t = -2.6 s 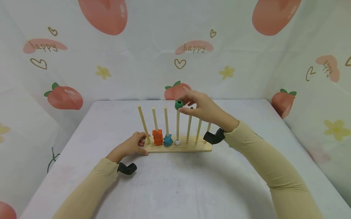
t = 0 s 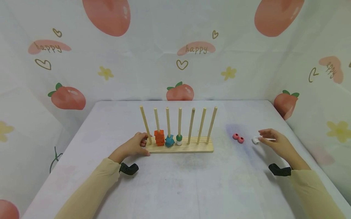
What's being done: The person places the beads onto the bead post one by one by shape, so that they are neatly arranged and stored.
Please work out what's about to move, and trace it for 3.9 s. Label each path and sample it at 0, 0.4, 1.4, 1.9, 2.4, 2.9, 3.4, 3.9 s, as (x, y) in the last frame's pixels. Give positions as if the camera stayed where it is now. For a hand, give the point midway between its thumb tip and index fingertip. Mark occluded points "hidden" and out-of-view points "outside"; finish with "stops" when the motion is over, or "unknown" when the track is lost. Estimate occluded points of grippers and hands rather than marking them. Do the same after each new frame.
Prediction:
white round bead: (256, 141) (256, 141) (255, 140) (254, 140) (254, 135) (248, 121) (236, 112) (216, 105)
right hand: (259, 136) (260, 143) (254, 142) (251, 141) (250, 134) (246, 121) (235, 113) (214, 107)

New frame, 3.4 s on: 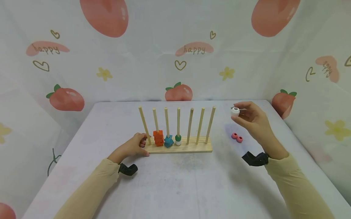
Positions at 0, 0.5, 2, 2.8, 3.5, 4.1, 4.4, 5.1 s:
white round bead: (235, 112) (214, 105) (178, 104) (178, 135) stops
right hand: (233, 112) (212, 107) (175, 107) (177, 106) (213, 97) (234, 110) (236, 120) (237, 136)

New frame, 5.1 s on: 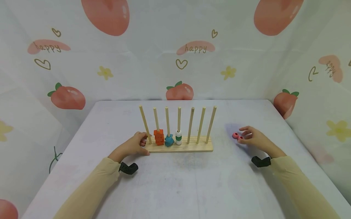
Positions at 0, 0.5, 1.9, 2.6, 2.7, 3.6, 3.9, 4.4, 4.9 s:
pink round bead: (240, 139) (241, 138) (226, 99) (196, 101) (194, 103) (188, 141) stops
right hand: (238, 136) (238, 140) (223, 100) (193, 102) (191, 104) (190, 109) (194, 105) (220, 101) (229, 117)

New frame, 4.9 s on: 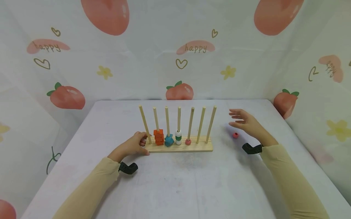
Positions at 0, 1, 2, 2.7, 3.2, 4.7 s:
pink round bead: (235, 135) (235, 135) (231, 114) (209, 98) (194, 104) (188, 139)
right hand: (229, 117) (231, 136) (228, 114) (207, 100) (192, 106) (195, 104)

